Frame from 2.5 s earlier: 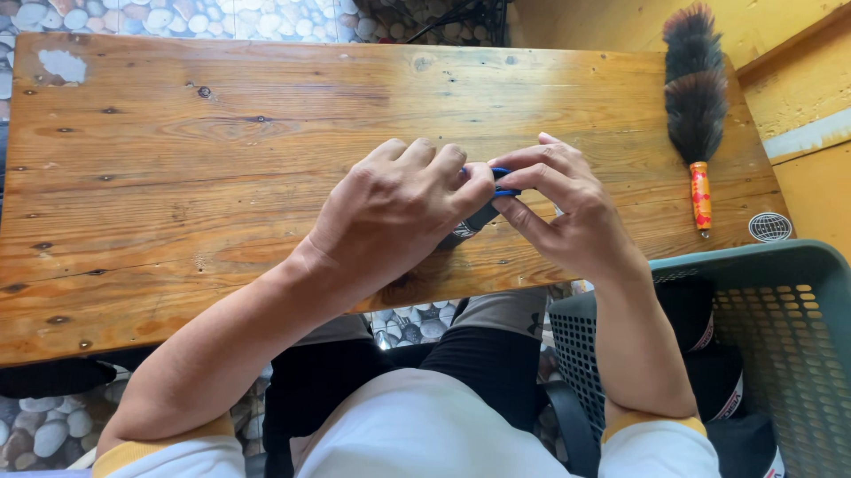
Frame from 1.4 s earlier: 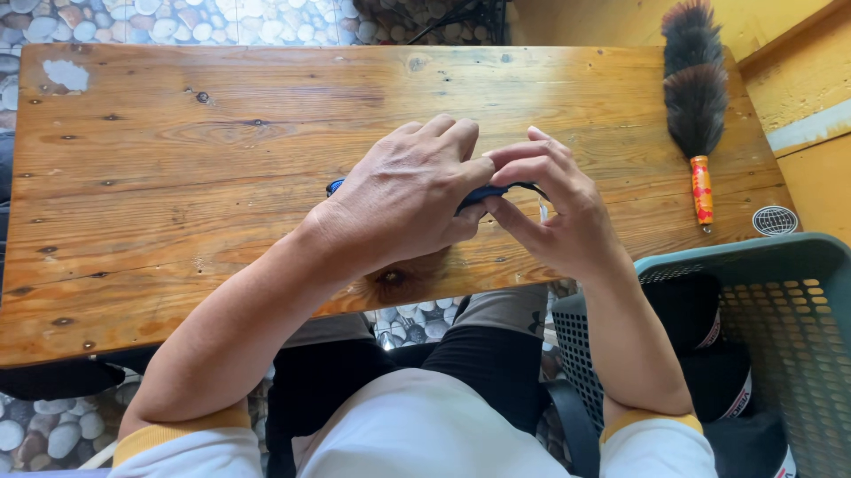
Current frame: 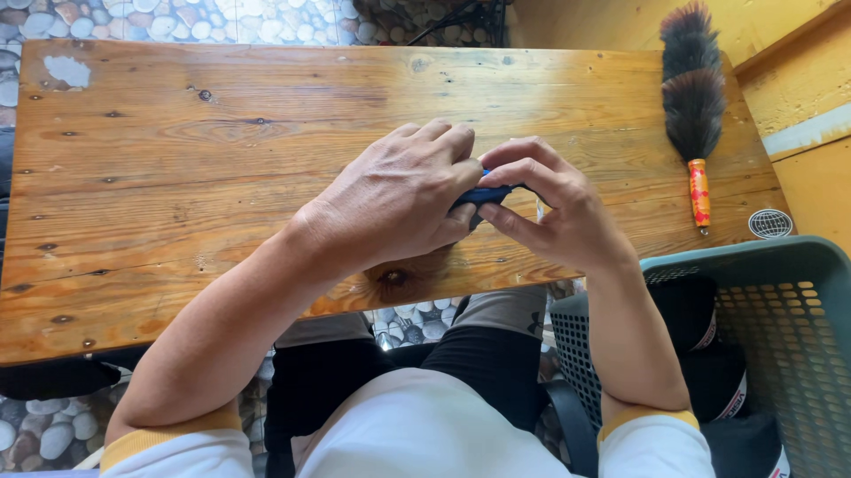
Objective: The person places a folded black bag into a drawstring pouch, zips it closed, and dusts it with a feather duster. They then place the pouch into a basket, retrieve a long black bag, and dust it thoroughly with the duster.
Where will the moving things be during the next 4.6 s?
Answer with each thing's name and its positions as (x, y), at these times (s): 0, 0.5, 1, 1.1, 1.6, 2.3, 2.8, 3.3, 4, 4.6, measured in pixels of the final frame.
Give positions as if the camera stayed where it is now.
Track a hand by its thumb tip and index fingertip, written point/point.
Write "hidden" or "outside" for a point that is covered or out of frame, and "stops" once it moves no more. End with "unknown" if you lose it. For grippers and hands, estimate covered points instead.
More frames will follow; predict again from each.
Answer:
black pouch with blue zipper: (473, 207) (449, 217) (453, 221) (456, 221) (461, 231) (491, 131) (514, 127) (509, 126) (491, 131) (513, 127)
feather duster with orange handle: (694, 114) (694, 114) (694, 114) (694, 114) (694, 114) (694, 114) (699, 107) (644, 93) (582, 161) (508, 179)
left hand: (476, 210)/(466, 180) (436, 190)/(419, 193) (446, 185)/(451, 170) (449, 186)/(458, 167) (457, 162)/(491, 166) (456, 154)/(446, 102) (474, 191)/(459, 140) (481, 191)/(460, 176) (453, 191)/(444, 191) (446, 186)/(451, 179)
right hand: (482, 210)/(484, 186) (481, 207)/(480, 190) (482, 204)/(481, 185) (481, 204)/(482, 186) (482, 211)/(503, 154) (565, 119)/(562, 120) (685, 163)/(721, 145) (662, 166)/(677, 149) (627, 266)/(627, 228) (588, 282)/(588, 240)

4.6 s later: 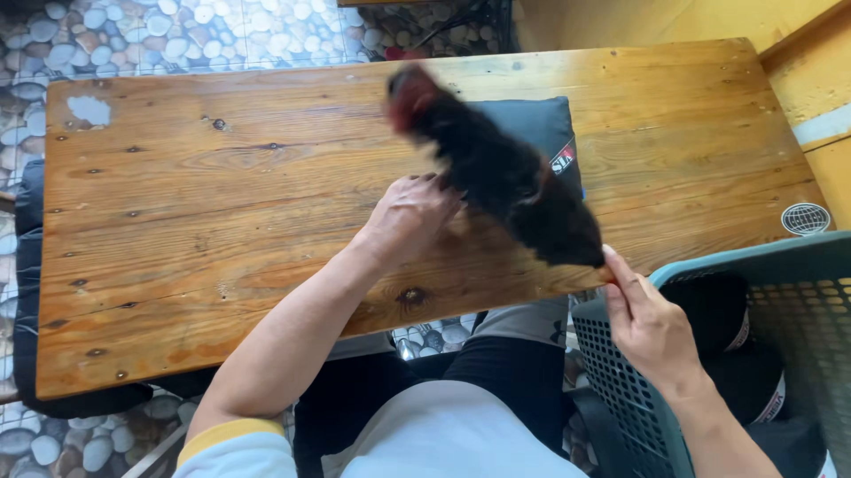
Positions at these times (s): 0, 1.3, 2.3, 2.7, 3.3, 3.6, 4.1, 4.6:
black pouch with blue zipper: (521, 139) (474, 140) (485, 175) (484, 171) (492, 156) (497, 154) (477, 172) (481, 164)
feather duster with orange handle: (519, 193) (596, 68) (575, 184) (607, 190) (519, 211) (510, 205) (577, 172) (567, 93)
left hand: (456, 202)/(460, 194) (452, 170)/(426, 121) (411, 224)/(452, 157) (397, 193)/(422, 126) (449, 176)/(414, 134) (446, 179)/(414, 137) (453, 175)/(415, 150) (456, 180)/(428, 126)
right hand: (607, 293)/(606, 250) (534, 160)/(560, 158) (609, 292)/(612, 255) (615, 297)/(626, 263) (584, 313)/(586, 279) (581, 311)/(579, 279) (613, 279)/(619, 247) (555, 181)/(560, 180)

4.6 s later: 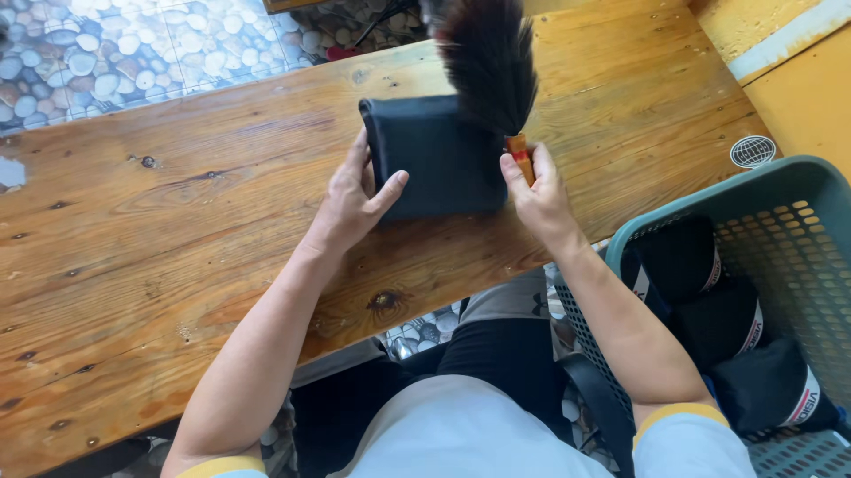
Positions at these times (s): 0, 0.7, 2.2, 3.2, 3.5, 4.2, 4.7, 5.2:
black pouch with blue zipper: (429, 157) (424, 144) (398, 141) (389, 152) (390, 156) (384, 147) (381, 135) (412, 130)
feather duster with orange handle: (492, 73) (632, 128) (487, 210) (667, 55) (674, 63) (710, 124) stops
left hand: (406, 177)/(369, 127) (390, 173)/(353, 121) (342, 123)/(345, 133) (350, 140)/(335, 139) (352, 143)/(336, 142) (318, 126)/(329, 123) (352, 156)/(323, 119) (400, 171)/(401, 142)
right hand: (506, 161)/(511, 158) (646, 243)/(664, 206) (542, 296)/(521, 270) (681, 110)/(695, 106) (702, 122)/(716, 121) (438, 105)/(429, 129) (444, 124)/(436, 94) (474, 112)/(434, 127)

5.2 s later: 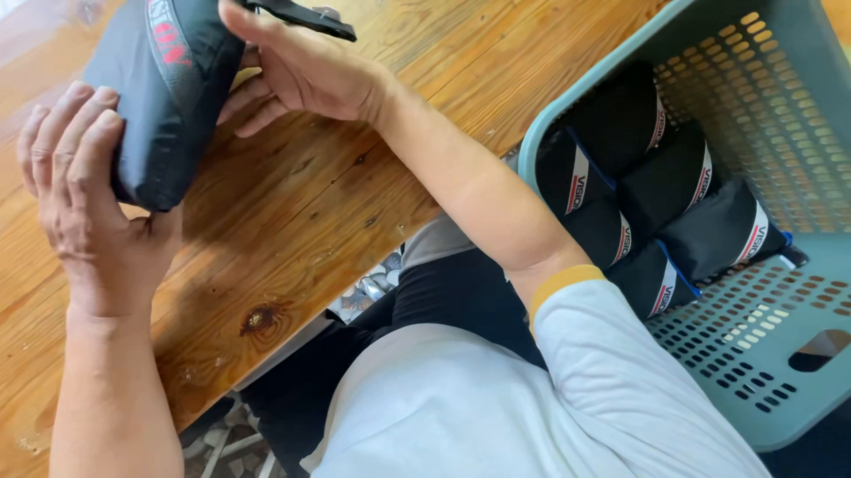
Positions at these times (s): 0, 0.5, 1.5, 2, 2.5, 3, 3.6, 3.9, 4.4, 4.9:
black pouch with blue zipper: (166, 86) (275, 104) (672, 170) (573, 193) (569, 199) (570, 198) (583, 221) hidden hidden hidden
left hand: (157, 168)/(126, 127) (171, 165)/(170, 151) (653, 179)/(637, 143) (664, 172)/(669, 162) (669, 179)/(675, 179) (658, 180)/(673, 182) (250, 315)/(243, 305) (74, 390)/(24, 402) outside outside/(98, 474)
right hand: (232, 31)/(202, 69) (381, 63)/(354, 71) (762, 172)/(759, 159) (601, 175)/(603, 183) (594, 189)/(577, 221) (601, 197)/(612, 229) (599, 85)/(613, 97) (377, 186)/(376, 166) (68, 423)/(42, 410) (19, 419)/outside

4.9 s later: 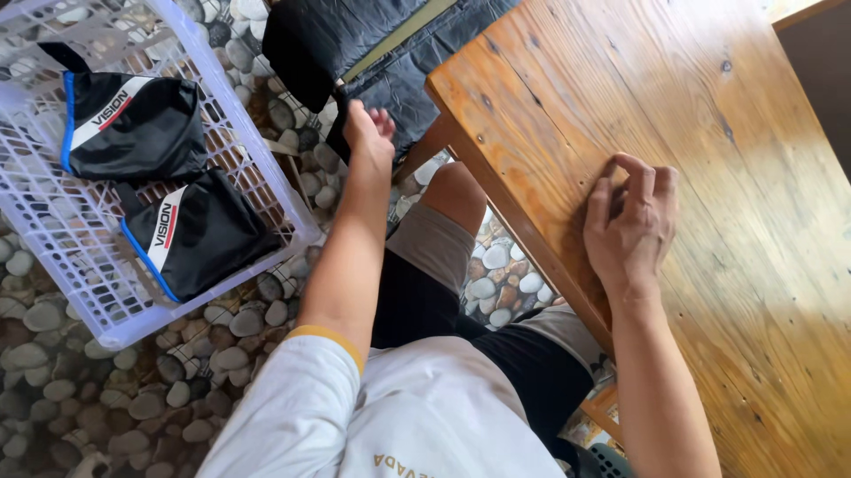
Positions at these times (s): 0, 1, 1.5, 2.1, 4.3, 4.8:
long folded black bag: (406, 86) (398, 91) (403, 48) outside (782, 304) (776, 301)
left hand: (364, 104)/(371, 111) (365, 132)/(370, 140) (372, 77)/(364, 89) outside (776, 303)/(812, 228) (721, 166)/(729, 95)
right hand: (605, 185)/(617, 161) (610, 184)/(623, 162) (610, 185)/(627, 164) (600, 189)/(620, 160) (807, 357)/outside outside

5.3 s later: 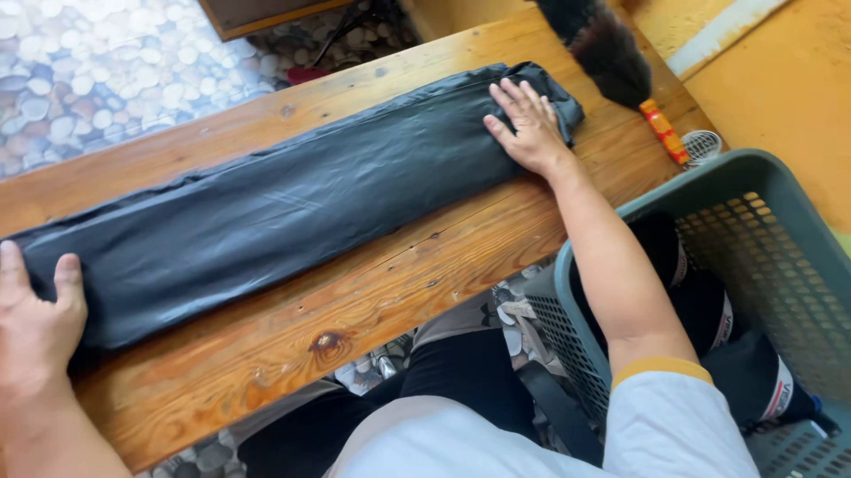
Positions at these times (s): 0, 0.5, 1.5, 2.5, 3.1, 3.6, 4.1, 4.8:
feather duster with orange handle: (614, 64) (614, 64) (409, 187) (519, 77) (556, 77) (561, 79) (573, 80) (642, 120)
long folded black bag: (306, 199) (316, 194) (297, 197) (317, 176) (302, 167) (298, 171) (303, 174) (307, 200)
left hand: (70, 262)/(7, 249) outside outside (23, 237)/outside (241, 167)/(218, 145) (243, 151)/(220, 134) (251, 166)/(239, 147) (306, 341)/(330, 332)
right hand: (489, 122)/(491, 88) (608, 86)/(613, 53) (409, 287)/(408, 290) (517, 145)/(523, 150) (520, 152)/(510, 158) (520, 152)/(509, 159) (528, 151)/(517, 154) (575, 244)/(560, 205)

